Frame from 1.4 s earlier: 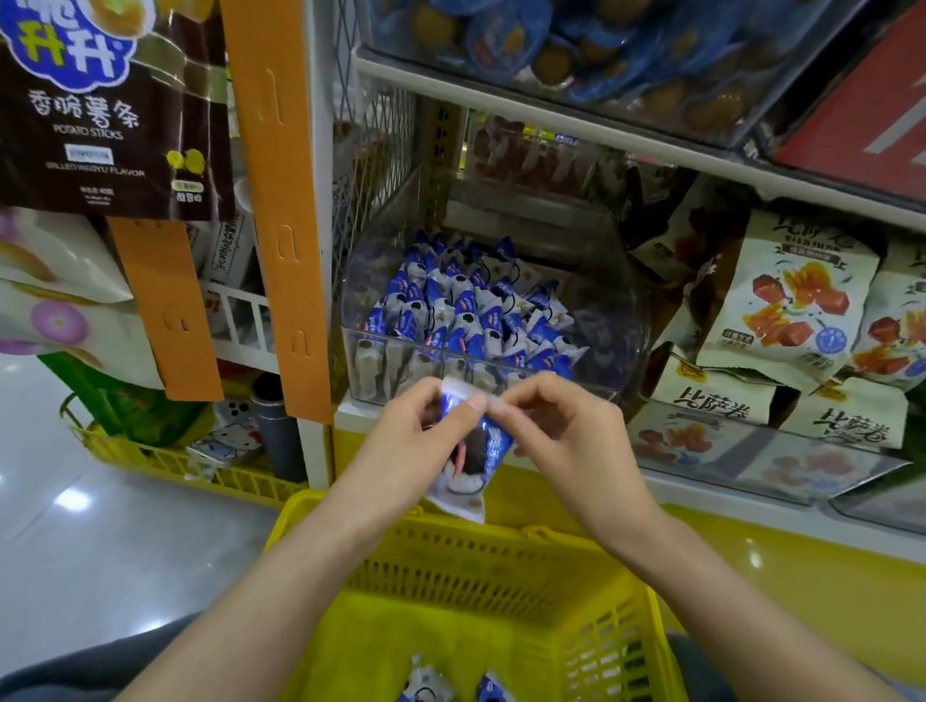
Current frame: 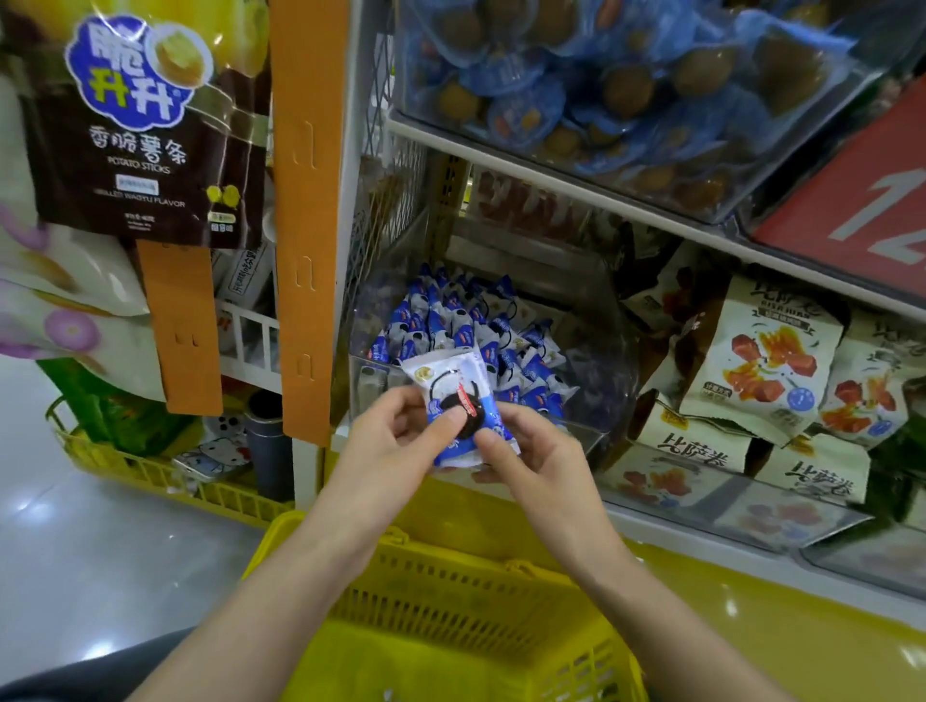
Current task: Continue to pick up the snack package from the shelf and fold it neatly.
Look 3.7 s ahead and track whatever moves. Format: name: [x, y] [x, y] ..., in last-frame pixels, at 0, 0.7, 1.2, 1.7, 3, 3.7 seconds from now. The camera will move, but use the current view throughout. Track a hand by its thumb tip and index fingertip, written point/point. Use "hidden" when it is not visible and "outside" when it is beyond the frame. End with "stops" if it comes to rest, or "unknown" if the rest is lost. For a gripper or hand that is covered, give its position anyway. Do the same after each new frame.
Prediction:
blue and white cookie packet: [459, 407] [430, 312] [424, 313] [413, 313] [397, 325] [397, 329]
left hand: [461, 403]/[455, 386] [434, 310]/[414, 298] [427, 312]/[417, 296] [414, 310]/[401, 293] [380, 310]/[415, 307] [382, 299]/[430, 309]
right hand: [471, 431]/[462, 407] [526, 307]/[530, 315] [505, 317]/[525, 325] [552, 266]/[551, 273] [546, 280]/[576, 280] [520, 267]/[516, 283]

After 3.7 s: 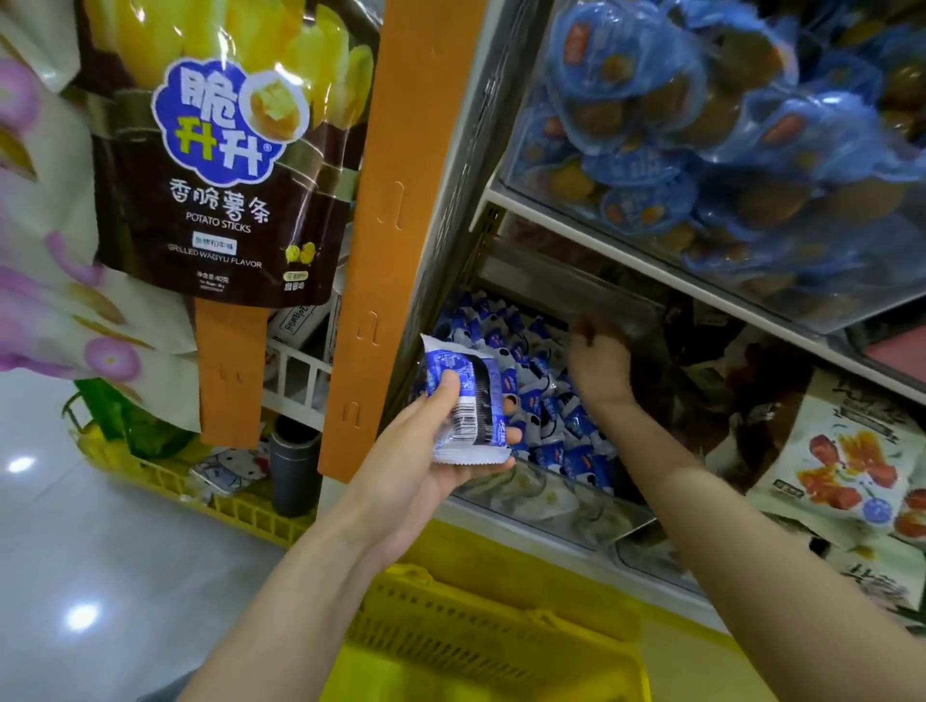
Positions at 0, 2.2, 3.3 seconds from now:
blue and white cookie packet: [466, 402] [582, 350] [570, 375]
left hand: [457, 374]/[499, 379] [475, 441]/[469, 455] [482, 429]/[490, 410]
right hand: [578, 321]/[569, 333] [592, 338]/[598, 334] [559, 362]/[571, 353]

